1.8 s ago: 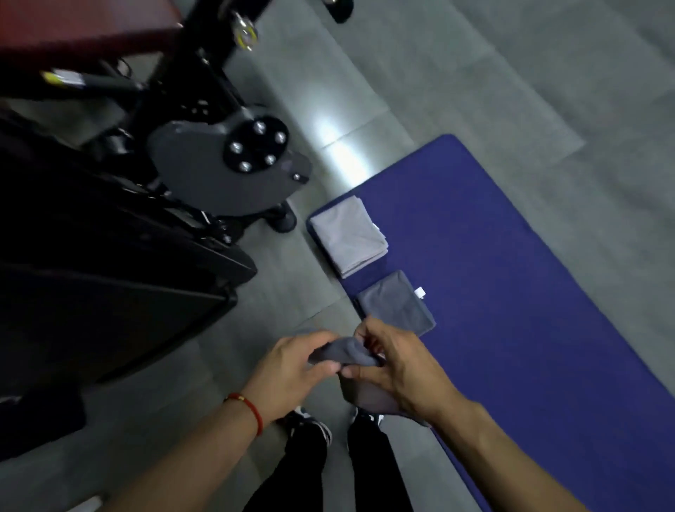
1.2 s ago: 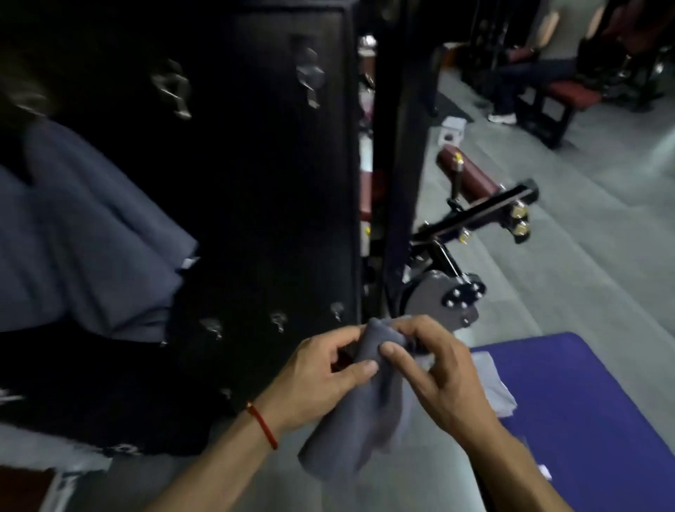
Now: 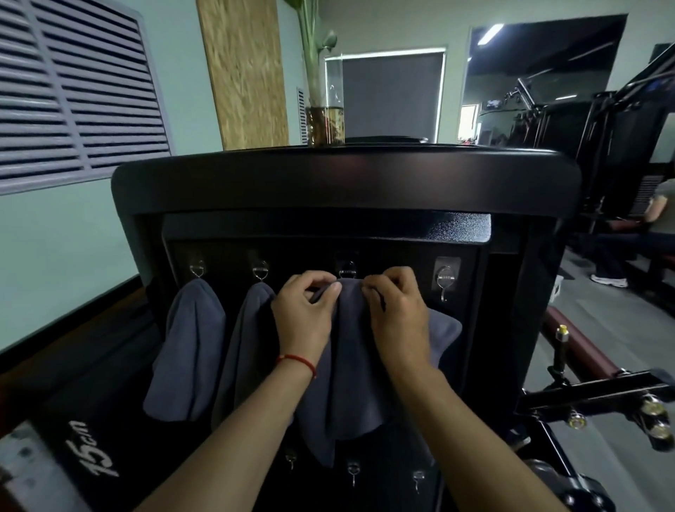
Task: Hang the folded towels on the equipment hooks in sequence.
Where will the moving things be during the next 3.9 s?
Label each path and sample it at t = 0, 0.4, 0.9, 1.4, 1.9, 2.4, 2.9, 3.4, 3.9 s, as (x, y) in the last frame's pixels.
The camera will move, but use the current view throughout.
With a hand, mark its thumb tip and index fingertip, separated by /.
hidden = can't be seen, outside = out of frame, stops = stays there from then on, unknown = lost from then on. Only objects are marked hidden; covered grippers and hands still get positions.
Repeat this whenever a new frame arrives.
dark gray towel: (350, 364) (345, 385) (350, 356) (340, 375) stops
left hand: (334, 285)/(334, 279) (334, 309)/(344, 312) (348, 365)/(329, 321) (344, 450)/(346, 409) outside outside outside outside outside
right hand: (369, 288)/(365, 288) (365, 314)/(357, 321) (366, 358)/(356, 338) (386, 430)/(404, 394) outside outside outside outside outside

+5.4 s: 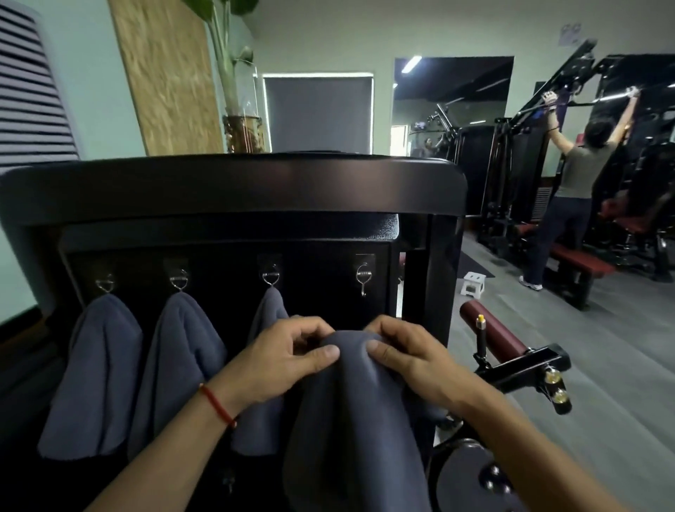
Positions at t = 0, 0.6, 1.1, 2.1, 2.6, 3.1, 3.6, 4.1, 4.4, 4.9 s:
dark gray towel: (356, 422) (372, 354) (366, 365) (365, 357) (367, 369) stops
left hand: (341, 348)/(342, 347) (346, 291)/(350, 282) (344, 332)/(351, 310) (372, 378)/(341, 332) (469, 500)/(470, 463) outside outside outside outside outside
right hand: (367, 341)/(365, 350) (381, 289)/(379, 289) (382, 325)/(379, 306) (386, 374)/(379, 350) outside outside outside outside outside outside

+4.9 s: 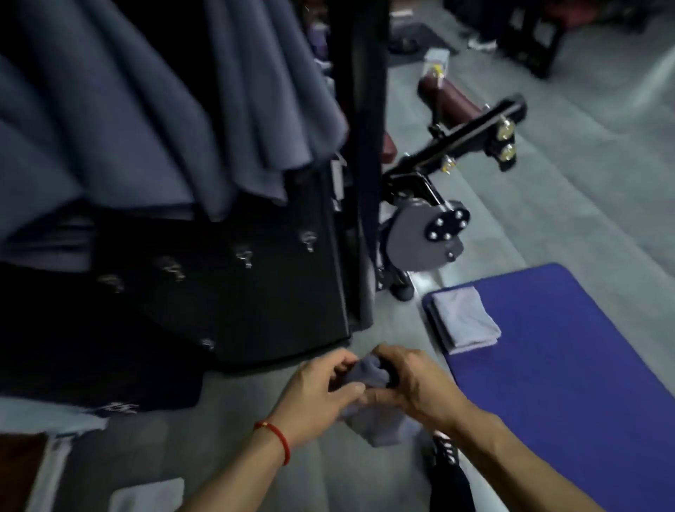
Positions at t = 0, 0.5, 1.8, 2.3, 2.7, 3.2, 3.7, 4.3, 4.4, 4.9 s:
dark gray towel: (374, 399) (117, 483) (159, 331) (158, 329) (169, 326) (161, 324) stops
left hand: (360, 389)/(362, 373) (66, 466)/(69, 433) (112, 300)/(115, 294) (128, 321)/(123, 295) (131, 330)/(129, 319) (98, 388)/(102, 358) (253, 358)/(265, 330) (448, 291)/(451, 275) (456, 287)/(460, 272) (468, 268)/(467, 257)
right hand: (358, 394)/(371, 371) (89, 431)/(99, 423) (136, 298)/(141, 291) (126, 309)/(139, 304) (151, 325)/(163, 310) (153, 358)/(164, 329) (296, 378)/(306, 349) (478, 358)/(488, 347) (490, 349)/(498, 339) (494, 318)/(493, 316)

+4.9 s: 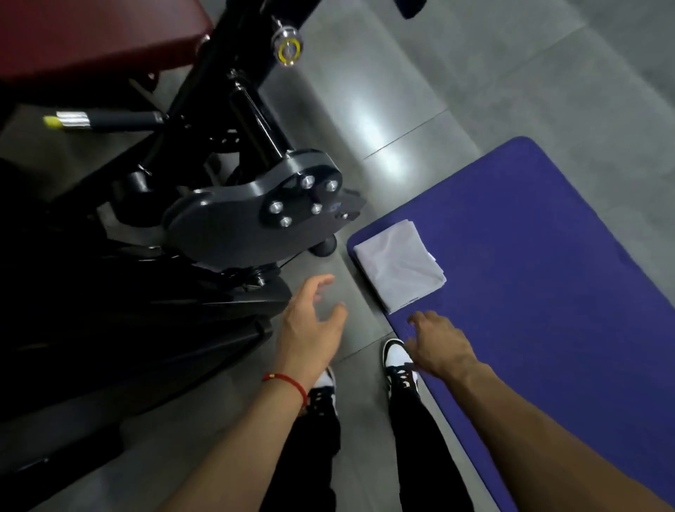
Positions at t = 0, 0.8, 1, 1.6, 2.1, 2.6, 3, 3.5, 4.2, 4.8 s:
light gray towel: (400, 265) (408, 261) (414, 266) (331, 418) hidden outside outside outside outside outside
left hand: (339, 304)/(337, 277) (346, 278)/(348, 265) (356, 282)/(358, 269) (327, 439)/(324, 418) outside outside outside outside outside outside
right hand: (413, 338)/(414, 322) (371, 254)/(370, 250) (382, 262)/(380, 258) (321, 436)/(325, 409) outside outside outside outside outside outside

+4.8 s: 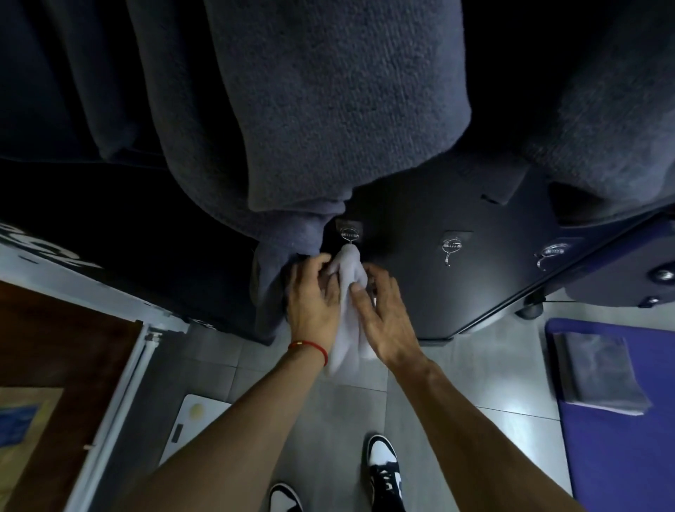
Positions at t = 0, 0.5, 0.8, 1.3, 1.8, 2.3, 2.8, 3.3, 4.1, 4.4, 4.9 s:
light gray towel: (347, 306) (351, 292) (344, 305) (354, 317) (353, 291) (350, 289) (364, 297) (345, 290) stops
left hand: (337, 272)/(332, 260) (356, 279)/(340, 255) (343, 358)/(341, 325) (435, 408)/(444, 380) (342, 298)/(337, 272) (355, 324)/(331, 288) (349, 333)/(355, 299) (332, 377)/(337, 340) outside (669, 358)/(669, 345) (610, 349)/(617, 340)
right hand: (355, 283)/(360, 267) (361, 300)/(369, 265) (412, 369)/(416, 328) (505, 488)/(505, 432) (343, 307)/(367, 278) (357, 328)/(374, 297) (369, 325)/(392, 286) (386, 360)/(402, 319) outside (631, 393)/(629, 384) (577, 340)/(572, 329)

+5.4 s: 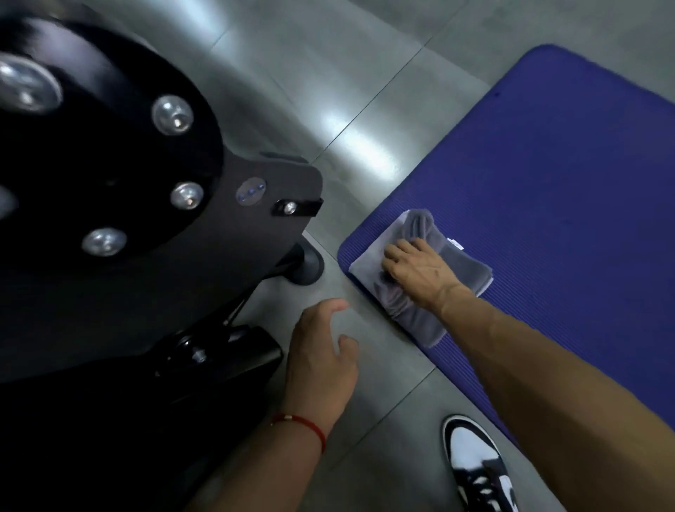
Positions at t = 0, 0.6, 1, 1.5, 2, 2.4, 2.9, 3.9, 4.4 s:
dark gray towel: (432, 264) outside hidden hidden hidden hidden hidden hidden outside
left hand: (344, 337)/(347, 301) outside unknown
right hand: (402, 276)/(394, 270) outside unknown

